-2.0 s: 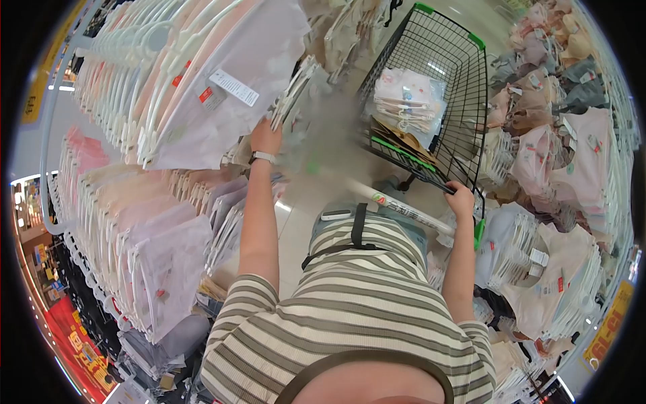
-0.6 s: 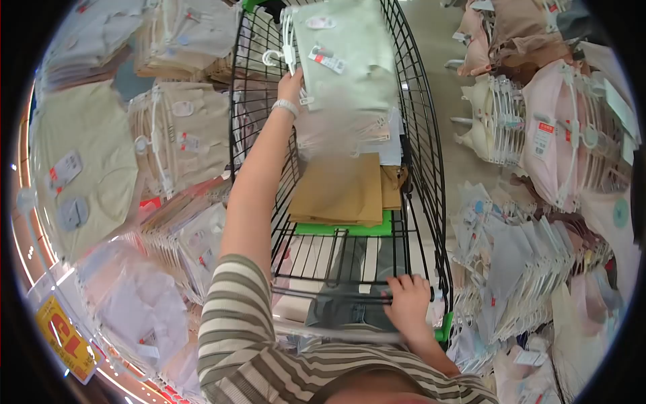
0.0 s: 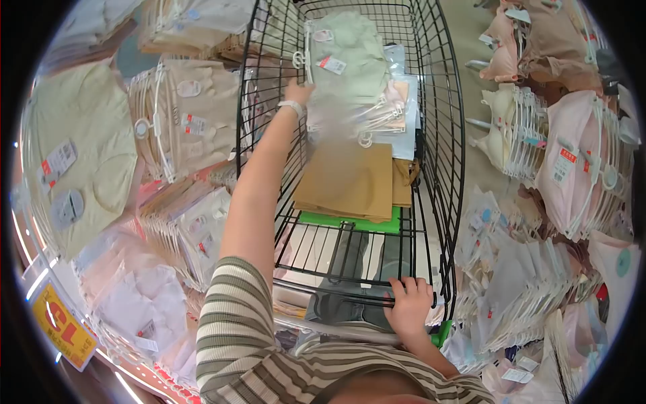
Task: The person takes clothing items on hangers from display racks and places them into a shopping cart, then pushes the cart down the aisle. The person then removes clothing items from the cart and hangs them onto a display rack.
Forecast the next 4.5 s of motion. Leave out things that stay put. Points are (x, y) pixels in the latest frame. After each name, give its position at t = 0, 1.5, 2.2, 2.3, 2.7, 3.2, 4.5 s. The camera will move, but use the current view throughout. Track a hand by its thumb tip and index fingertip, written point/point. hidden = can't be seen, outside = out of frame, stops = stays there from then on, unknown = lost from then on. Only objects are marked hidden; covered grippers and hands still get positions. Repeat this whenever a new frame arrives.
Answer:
black wire shopping cart with green trim: (348, 167) (302, 251) (282, 267) (282, 267) (318, 236) (317, 206) (352, 21)
bunch of pale green underwear on white hangers: (345, 59) outside stops
left hand: (315, 86)/(297, 79) (263, 301)/(253, 290) (258, 295)/(249, 282) (259, 295)/(247, 281) (272, 283)/(260, 271) (279, 273)/(275, 260) (291, 161)/(287, 142)

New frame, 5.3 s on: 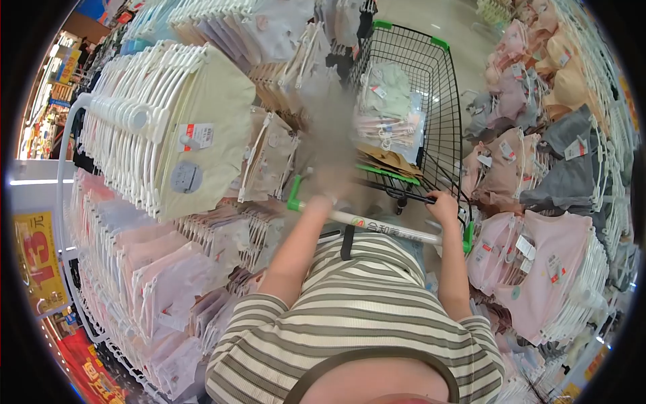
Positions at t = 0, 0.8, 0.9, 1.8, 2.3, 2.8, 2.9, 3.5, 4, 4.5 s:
black wire shopping cart with green trim: (402, 126) (401, 128) (401, 127) (398, 123) (404, 122) (419, 127) (420, 127) (422, 131) (424, 133) (417, 134)
left hand: (351, 179)/(343, 174) (349, 180)/(351, 172) (349, 180)/(352, 171) (350, 181)/(349, 169) (352, 175)/(354, 165) (355, 170)/(356, 161) stops
right hand: (429, 205)/(429, 197) (431, 200)/(434, 192) (432, 200)/(434, 191) (432, 200)/(434, 189) (434, 198)/(439, 181) (465, 203)/(470, 188) (464, 204)/(470, 189) (464, 206)/(466, 194) (468, 207)/(471, 195) (522, 214)/(539, 196)

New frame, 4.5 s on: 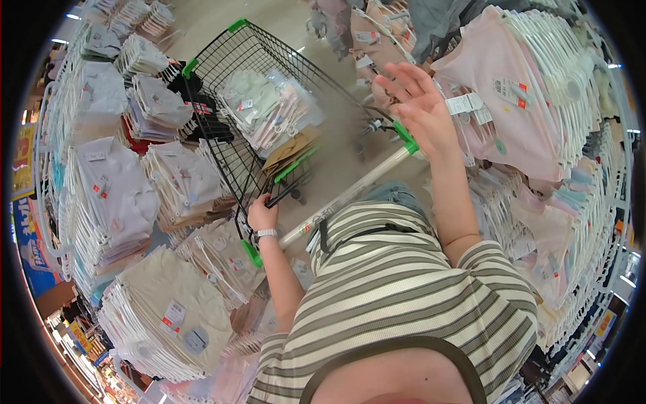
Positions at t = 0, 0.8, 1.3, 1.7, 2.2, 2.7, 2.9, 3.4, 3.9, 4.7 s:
bunch of pink bra tops on white hangers: (459, 121) (459, 121) (459, 121) (459, 121) (459, 121) (459, 121) (459, 121) (459, 121) (441, 117) (435, 121)
right hand: (402, 107)/(400, 65) (459, 113)/(472, 77) (501, 123)/(515, 100) (504, 130)/(513, 113) (456, 137)/(455, 124) (470, 137)/(470, 129) (473, 135)/(473, 128) (464, 136)/(470, 126) (462, 129)/(479, 115) (462, 131)/(469, 125)

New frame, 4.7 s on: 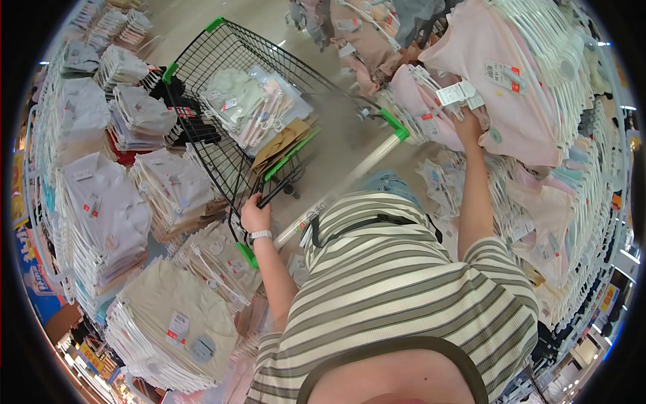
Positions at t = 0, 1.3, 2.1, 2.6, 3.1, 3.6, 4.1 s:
right hand: (452, 113)/(459, 107) (453, 110)/(463, 107) (447, 101)/(456, 91) (441, 105)/(447, 95) (447, 107)/(455, 101) (448, 111)/(455, 100) (458, 114)/(463, 109)

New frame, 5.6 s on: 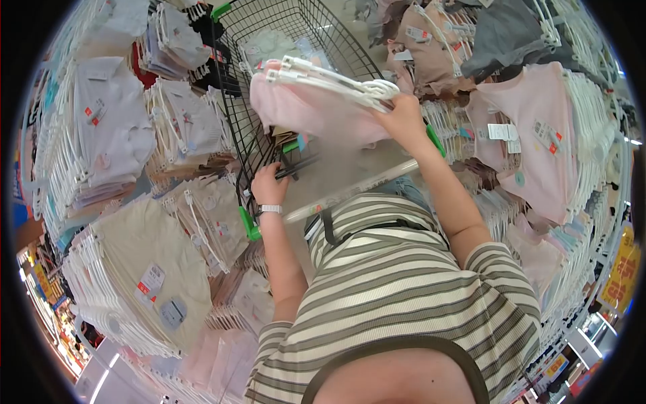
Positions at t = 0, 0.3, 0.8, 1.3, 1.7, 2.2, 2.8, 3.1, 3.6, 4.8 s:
bunch of pink bra tops on white hangers: (318, 101) (348, 76) (364, 66) (356, 71) (355, 81) (346, 85) (347, 94) (350, 92) (353, 86) (358, 96)
left hand: (285, 176)/(278, 165) (286, 179)/(279, 168) (287, 180)/(280, 168) (288, 181)/(282, 171) (289, 181)/(283, 169) (288, 180)/(283, 169) (288, 181)/(283, 169) (288, 180)/(283, 168) (291, 180)/(285, 168) (290, 191)/(285, 180)
right hand: (371, 108)/(376, 96) (379, 90)/(382, 80) (387, 81)/(388, 70) (384, 66)/(382, 67) (365, 76)/(368, 79) (360, 70)/(355, 77) (359, 71)/(353, 81) (361, 86)/(366, 85) (369, 100)/(375, 83) (379, 117)/(376, 107)

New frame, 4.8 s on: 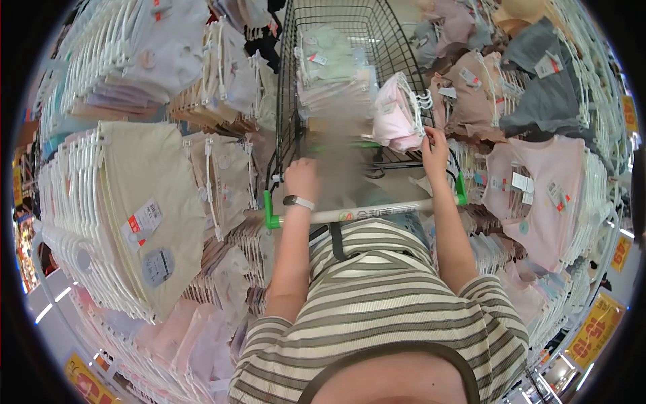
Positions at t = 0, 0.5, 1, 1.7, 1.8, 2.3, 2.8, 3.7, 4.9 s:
bunch of pale green underwear on white hangers: (328, 54) (328, 54) (326, 57) (327, 55) (327, 54) (326, 48) (325, 72) (285, 340) (244, 311)
left hand: (318, 177)/(317, 164) (330, 184)/(324, 167) (326, 183)/(324, 161) (328, 184)/(326, 161) (329, 183)/(326, 161) (329, 182)/(327, 163) (322, 179)/(309, 158) (342, 332)/(323, 335) (259, 322)/(245, 314)
right hand: (426, 137)/(426, 128) (325, 103)/(324, 100) (303, 74)/(307, 70) (306, 69)/(314, 67) (311, 65)/(318, 63) (334, 59)/(337, 56) (336, 121)/(340, 108) (339, 338)/(323, 332) (246, 318)/(243, 316)

